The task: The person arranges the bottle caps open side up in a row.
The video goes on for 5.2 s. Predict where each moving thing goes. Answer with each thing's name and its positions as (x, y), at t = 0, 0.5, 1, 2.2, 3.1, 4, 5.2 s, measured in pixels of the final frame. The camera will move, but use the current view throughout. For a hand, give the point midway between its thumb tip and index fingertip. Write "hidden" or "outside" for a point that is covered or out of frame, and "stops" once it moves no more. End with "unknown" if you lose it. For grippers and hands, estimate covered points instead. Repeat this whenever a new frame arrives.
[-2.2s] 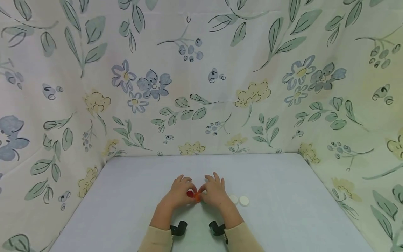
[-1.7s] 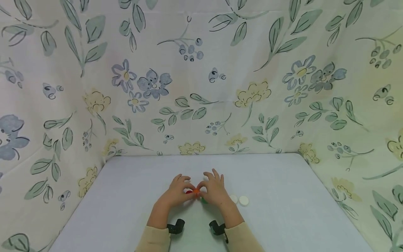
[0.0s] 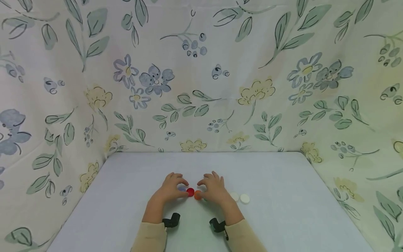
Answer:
left hand: (188, 192) (189, 194) (189, 195) (187, 191) (188, 196) (179, 191) (179, 194)
right hand: (197, 190) (192, 194) (192, 192) (191, 188) (192, 194) (190, 187) (183, 194)

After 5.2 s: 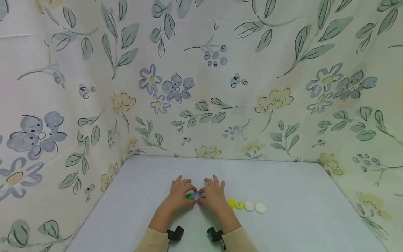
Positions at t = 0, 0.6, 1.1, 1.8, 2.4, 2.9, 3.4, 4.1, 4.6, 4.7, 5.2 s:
left hand: (194, 198) (193, 198) (192, 194) (194, 193) (191, 197) (189, 198) (185, 199) stops
right hand: (198, 198) (199, 197) (198, 194) (198, 194) (197, 197) (195, 199) (189, 197) stops

